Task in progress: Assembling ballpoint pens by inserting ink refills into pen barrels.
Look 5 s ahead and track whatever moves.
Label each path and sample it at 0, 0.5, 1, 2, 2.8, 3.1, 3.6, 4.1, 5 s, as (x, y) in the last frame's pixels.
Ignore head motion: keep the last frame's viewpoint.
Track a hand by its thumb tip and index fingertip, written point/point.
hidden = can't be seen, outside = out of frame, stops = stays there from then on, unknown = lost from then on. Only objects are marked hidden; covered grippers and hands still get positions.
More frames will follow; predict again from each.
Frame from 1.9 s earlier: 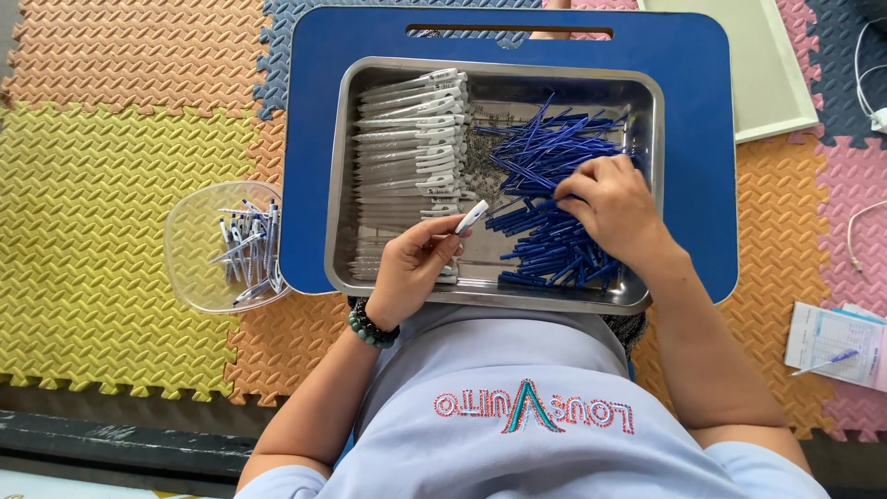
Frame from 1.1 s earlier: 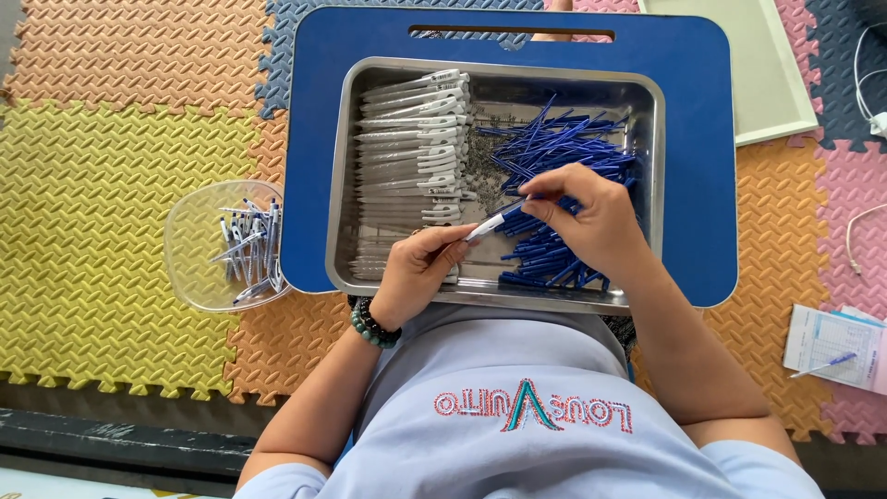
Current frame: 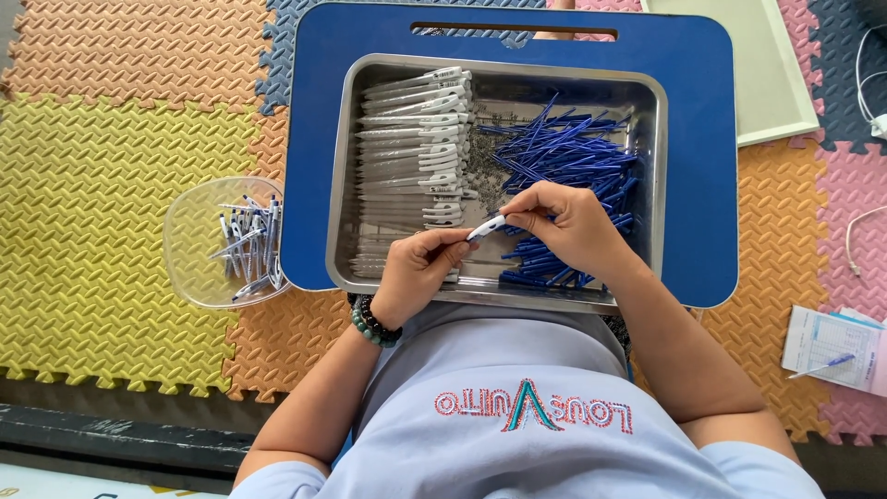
white and clear pen barrel: (482, 229) (396, 184) hidden hidden hidden hidden hidden hidden hidden
short blue pen plunger: (503, 218) (410, 165) hidden hidden hidden hidden hidden hidden hidden
white and clear pen barrel: hidden hidden hidden (474, 214) (480, 218) (453, 206) (452, 217) (482, 229) (488, 231)
blue ink refill: hidden hidden hidden hidden hidden (555, 182) (565, 170) (560, 188) (528, 207)
left hand: (466, 244)/(473, 229) (389, 213)/(391, 194) (223, 216)/(215, 203) (467, 222)/(474, 205) (475, 233)/(479, 210) (451, 221)/(450, 192) (452, 225)/(433, 171) (474, 237)/(488, 209) (474, 242)/(493, 216)
right hand: (511, 213)/(504, 211) (523, 189)/(528, 188) (509, 202)/(499, 212) (512, 192)/(517, 179) (518, 203)/(513, 197) (554, 192)/(558, 179) (577, 176)/(584, 165) (609, 155)/(618, 148) (545, 192)/(548, 175)

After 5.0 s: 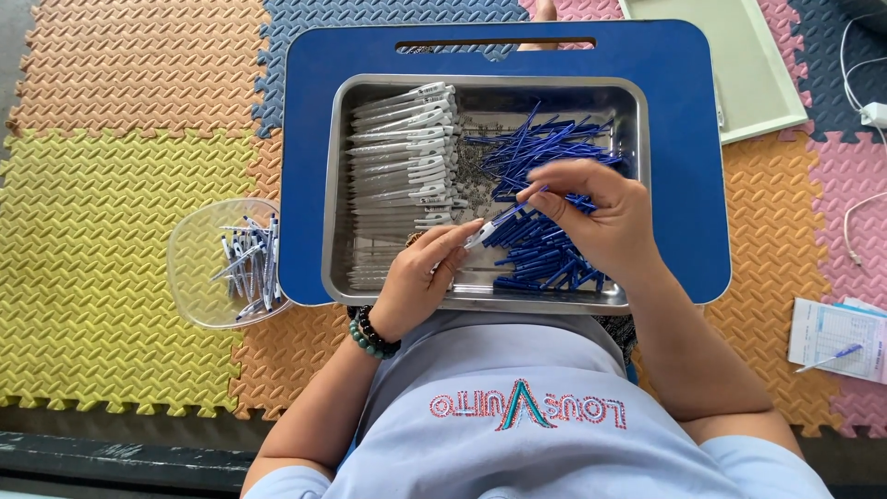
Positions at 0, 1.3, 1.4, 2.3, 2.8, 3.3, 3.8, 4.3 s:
white and clear pen barrel: (475, 238) (465, 229) (467, 231) (473, 233) (473, 236) (474, 237) (478, 238) (225, 210)
short blue pen plunger: hidden (496, 214) (497, 215) (498, 217) (494, 223) (496, 225) (501, 226) (235, 186)
left hand: (463, 250)/(479, 224) (443, 238)/(459, 220) (447, 239)/(461, 222) (456, 242)/(465, 230) (456, 245)/(463, 233) (457, 247)/(465, 234) (460, 248)/(467, 234) (215, 236)/(211, 222)
right hand: (526, 198)/(527, 181) (510, 212)/(507, 208) (513, 210)/(507, 208) (508, 211)/(501, 210) (498, 220)/(491, 227) (496, 216)/(498, 236) (497, 208)/(507, 248) (512, 203)/(510, 216)

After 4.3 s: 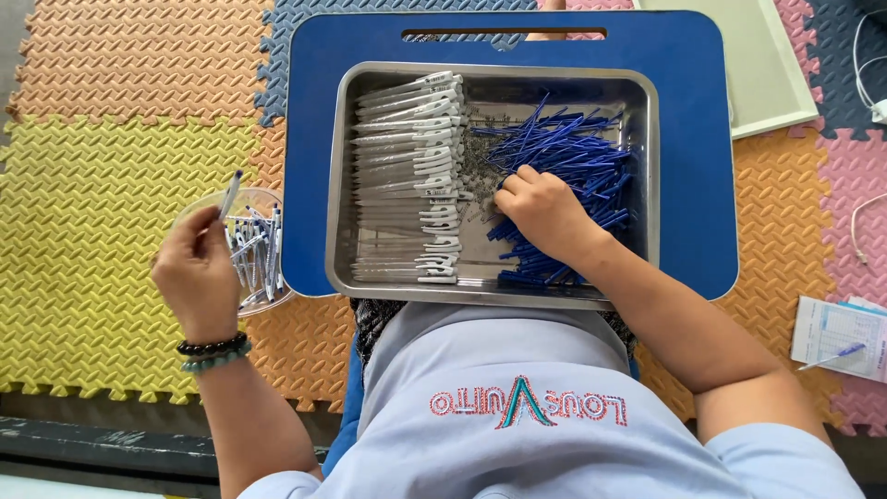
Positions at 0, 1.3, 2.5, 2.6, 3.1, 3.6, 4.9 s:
white and clear pen barrel: hidden (460, 211) (444, 205) (445, 206) (453, 221) (453, 225) (430, 209)
blue ink refill: hidden hidden hidden hidden (529, 180) (530, 167) (553, 172)
left hand: (219, 225)/(214, 210) (454, 222)/(459, 204) (445, 216)/(444, 195) (445, 218)/(445, 197) (452, 230)/(455, 213) (453, 234)/(457, 219) (439, 226)/(413, 184)
right hand: (518, 196)/(516, 210) (509, 182)/(506, 169) (527, 192)/(529, 175) (530, 184)/(532, 176) (535, 184)/(537, 180) (535, 175)/(538, 167) (578, 130)/(564, 132)

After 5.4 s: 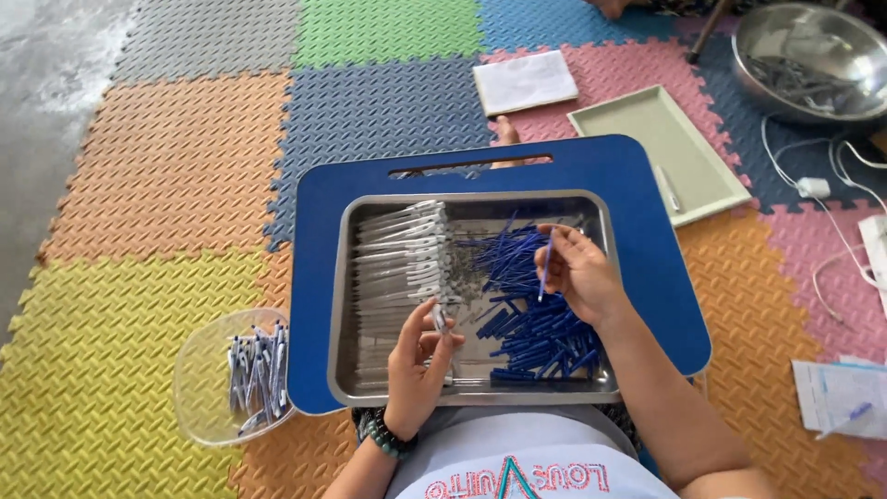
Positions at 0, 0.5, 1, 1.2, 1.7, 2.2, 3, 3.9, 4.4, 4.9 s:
white and clear pen barrel: (441, 324) (444, 324) (444, 323) (448, 327) (457, 335) (449, 321) (450, 324) (458, 338) (463, 337) (469, 332)
blue ink refill: (546, 265) (539, 266) (539, 266) (532, 274) (515, 285) (517, 284) (519, 277) (509, 284) (516, 287) (505, 301)
left hand: (448, 339)/(434, 302) (449, 341)/(438, 305) (449, 338)/(440, 303) (450, 338)/(443, 304) (458, 349)/(457, 315) (452, 334)/(445, 298) (449, 334)/(442, 297) (468, 341)/(475, 312) stops
right hand: (555, 233)/(539, 232) (550, 234)/(532, 234) (550, 233)/(531, 232) (544, 239)/(529, 237) (518, 267)/(510, 247) (518, 264)/(510, 249) (515, 268)/(520, 236) (510, 280)/(502, 278) (518, 286)/(512, 282) (503, 305)/(497, 297)

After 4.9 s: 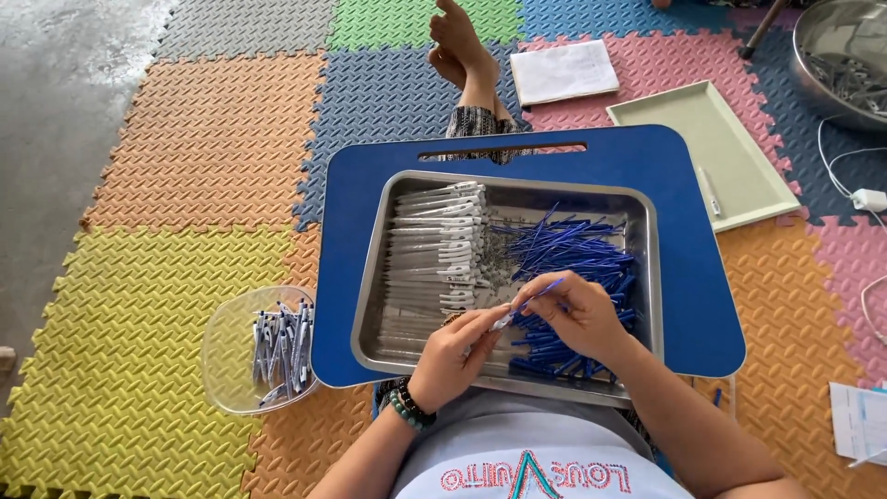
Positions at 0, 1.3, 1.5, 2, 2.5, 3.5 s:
white and clear pen barrel: (496, 326) (478, 311) (473, 308) (409, 254) (514, 293) (472, 316)
blue ink refill: (535, 297) hidden hidden (415, 258) hidden hidden
left hand: (493, 333)/(508, 309) (484, 325)/(480, 291) (478, 323)/(469, 288) (410, 259)/(369, 222) (514, 313)/(506, 267) (482, 294)/(483, 296)
right hand: (533, 301)/(528, 293) (560, 355)/(562, 336) (566, 307)/(562, 286) (568, 314)/(567, 301) (528, 290)/(514, 284) (591, 260)/(574, 251)

